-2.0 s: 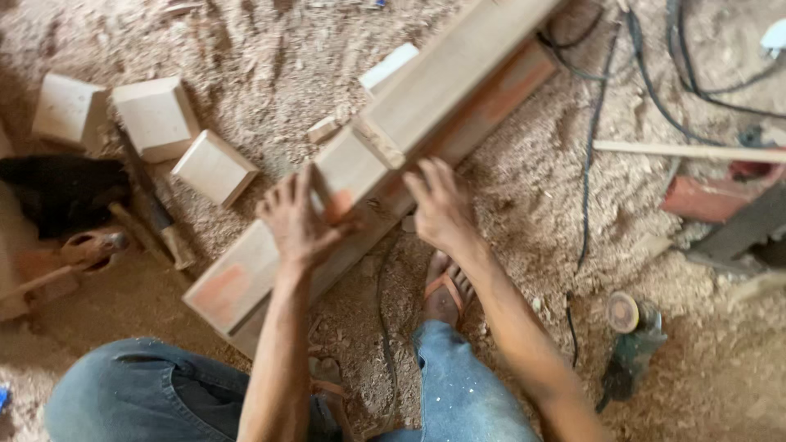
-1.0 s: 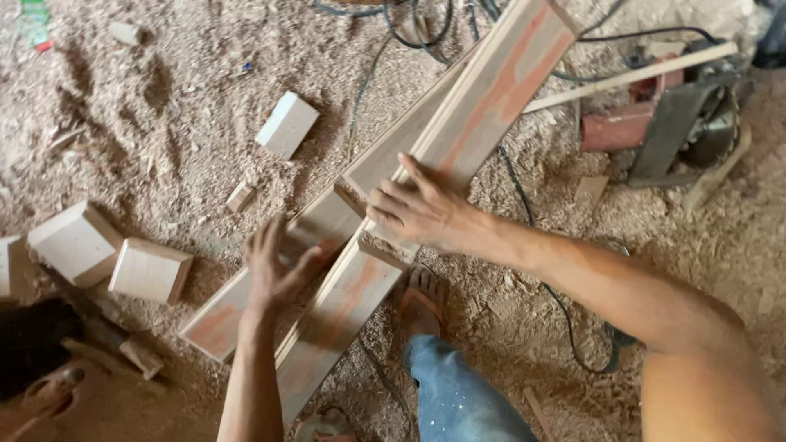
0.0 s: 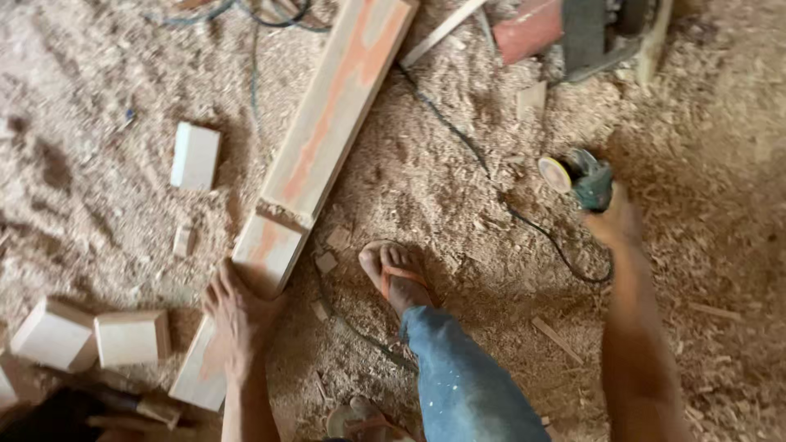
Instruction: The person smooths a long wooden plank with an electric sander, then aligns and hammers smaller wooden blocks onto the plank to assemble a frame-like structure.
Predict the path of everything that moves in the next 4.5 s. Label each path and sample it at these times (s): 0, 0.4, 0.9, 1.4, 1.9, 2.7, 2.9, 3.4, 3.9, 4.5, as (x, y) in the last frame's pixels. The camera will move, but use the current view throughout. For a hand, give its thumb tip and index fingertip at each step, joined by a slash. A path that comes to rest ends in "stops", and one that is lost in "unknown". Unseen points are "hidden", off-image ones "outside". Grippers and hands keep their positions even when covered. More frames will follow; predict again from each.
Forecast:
notched wooden plank with long orange streak: (285, 215) (269, 206) stops
teal electric disc sander: (592, 187) (539, 220) (329, 267) (170, 331) (78, 369) outside outside (186, 390) outside (159, 367)
left hand: (285, 297)/(220, 259) (299, 270)/(285, 249) (400, 313)/(369, 269) (300, 333)/(288, 288) (229, 361)/(199, 320) outside outside (162, 422)/(187, 392) (157, 433)/(179, 400) (162, 419)/(152, 415)
right hand: (579, 214)/(614, 184) (529, 215)/(534, 190) (344, 226)/(319, 200) (137, 331)/(121, 286) outside outside/(143, 436) outside/(127, 436) (205, 368)/(173, 338) outside (185, 346)/(136, 324)

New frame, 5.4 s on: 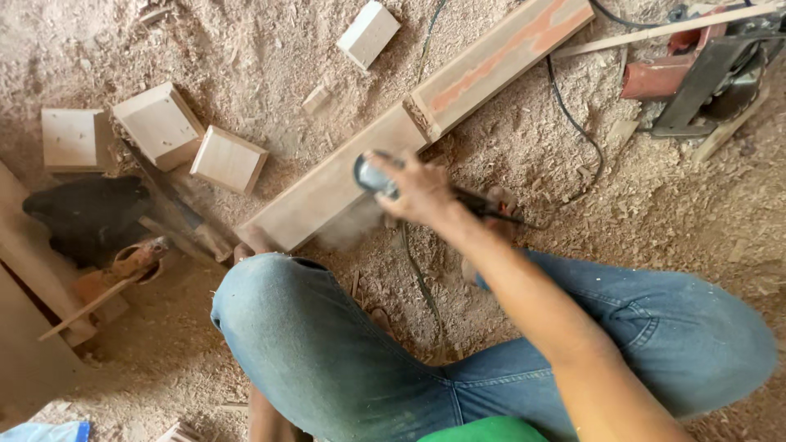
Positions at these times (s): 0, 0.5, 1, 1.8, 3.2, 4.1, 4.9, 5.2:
teal electric disc sander: (415, 187) (384, 215) (511, 146) (550, 93) (614, 53) (648, 18) (648, 55) (631, 37)
left hand: (258, 225)/(257, 238) (282, 219)/(271, 217) (347, 157)/(341, 147) (350, 148)/(342, 141) (347, 136)/(340, 127) (342, 133)/(331, 130) (334, 195)/(318, 142) (335, 197)/(317, 136)
right hand: (381, 201)/(367, 160) (350, 223)/(332, 189) (479, 145)/(490, 97) (518, 97)/(533, 44) (584, 57)/(608, 3) (619, 15)/outside (626, 48)/(638, 1) (604, 25)/(612, 1)

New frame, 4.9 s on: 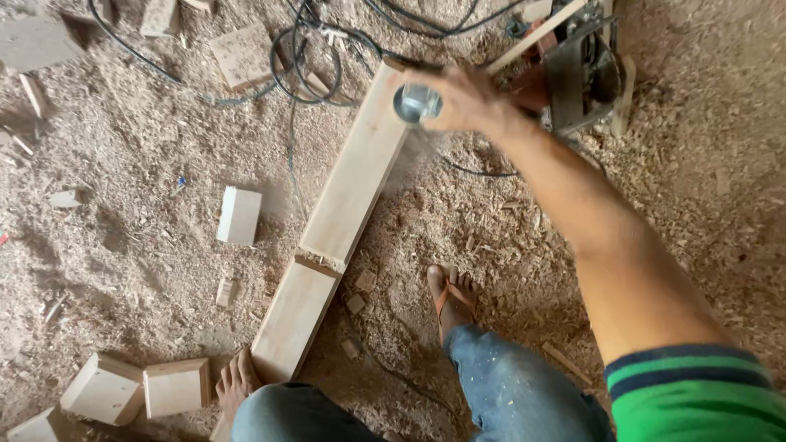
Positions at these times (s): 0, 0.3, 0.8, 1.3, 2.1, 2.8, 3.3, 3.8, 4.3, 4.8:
notched wooden plank with long orange streak: (321, 262) (321, 262) (321, 262) (321, 262) (321, 262) (257, 214) (251, 222) stops
teal electric disc sander: (452, 110) (424, 110) (410, 84) (401, 137) (430, 208) (467, 189) (469, 196) (470, 193) (475, 190) (475, 187)
left hand: (284, 379)/(242, 347) (285, 381)/(237, 345) (288, 382)/(239, 343) (294, 376)/(241, 335) (332, 315)/(275, 282) (292, 261)/(242, 228) (332, 308)/(274, 282) (326, 301)/(280, 276) (333, 327)/(293, 292) (320, 335)/(273, 288)
right hand: (428, 118)/(408, 78) (393, 117)/(384, 97) (381, 104)/(368, 63) (374, 156)/(352, 118) (404, 191)/(404, 157) (461, 154)/(468, 123) (460, 163)/(473, 127) (466, 155)/(474, 122) (473, 156)/(483, 123) (469, 152)/(479, 115)

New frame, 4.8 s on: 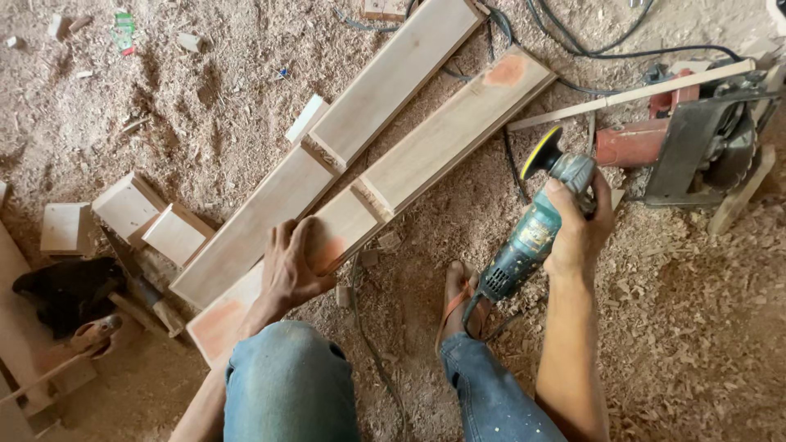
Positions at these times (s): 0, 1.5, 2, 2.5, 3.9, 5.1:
notched wooden plank with orange spots: (375, 199) (354, 182) (373, 172) (372, 169) (370, 157) (370, 157)
teal electric disc sander: (540, 223) (313, 300) (268, 358) (268, 355) (305, 233) (350, 221)
left hand: (328, 280)/(312, 218) (247, 375)/(190, 337) (273, 375)/(220, 326) (271, 365)/(219, 328) (266, 352)/(214, 320) (290, 335)/(240, 292)
right hand: (554, 189)/(582, 159) (301, 324)/(272, 281) (260, 374)/(228, 344) (263, 372)/(220, 348) (290, 245)/(267, 211) (335, 233)/(302, 196)

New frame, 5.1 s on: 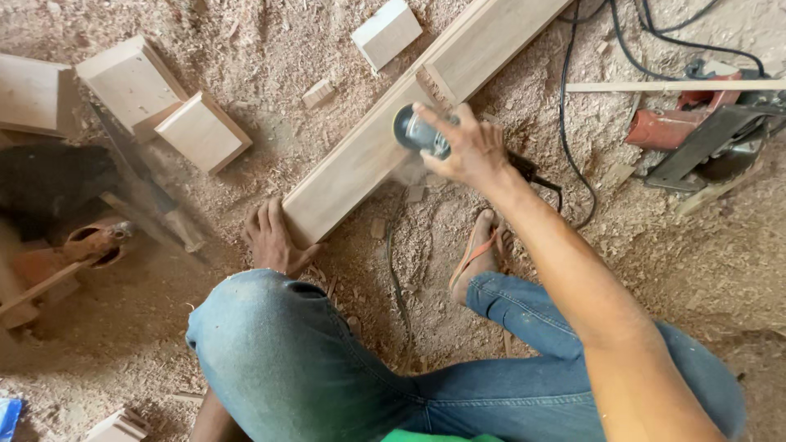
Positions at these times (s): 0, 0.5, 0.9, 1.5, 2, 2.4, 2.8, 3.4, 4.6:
teal electric disc sander: (457, 145) (395, 177) (451, 128) (426, 148) (481, 120) (549, 65) (611, 12) outside outside
left hand: (323, 252)/(277, 196) (322, 253)/(276, 197) (325, 250)/(275, 199) (329, 241)/(282, 192) (388, 189)/(345, 127) (383, 176)/(352, 118) (362, 176)/(346, 113) (374, 170)/(346, 102) (372, 178)/(338, 102)
right hand: (426, 154)/(417, 105) (364, 190)/(343, 145) (418, 133)/(418, 80) (393, 154)/(387, 112) (447, 118)/(456, 69) (515, 74)/(532, 11) (576, 17)/outside outside outside

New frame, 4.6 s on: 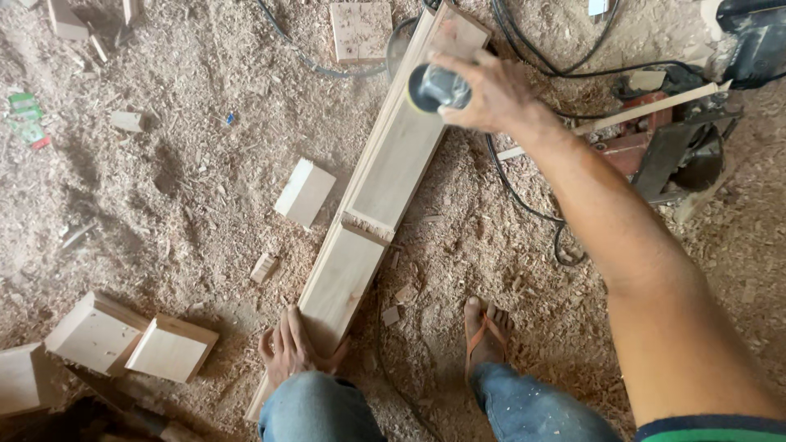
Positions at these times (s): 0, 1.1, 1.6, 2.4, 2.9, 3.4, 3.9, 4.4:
teal electric disc sander: (473, 98) (451, 188) (579, 271) (617, 280) (660, 283) (712, 294) (685, 277) (697, 291)
left hand: (347, 353)/(285, 303) (353, 336)/(289, 299) (509, 341)/(452, 294) (554, 347)/(525, 324) (584, 356)/(559, 344) (474, 289)/(454, 273) (400, 246)/(364, 210) (393, 237)/(352, 181)
right hand: (447, 117)/(437, 59) (389, 198)/(371, 150) (493, 236)/(474, 191) (577, 252)/(554, 224) (631, 299)/(599, 282) (691, 291)/(725, 295) (655, 287)/(699, 294) (602, 241)/(613, 227)

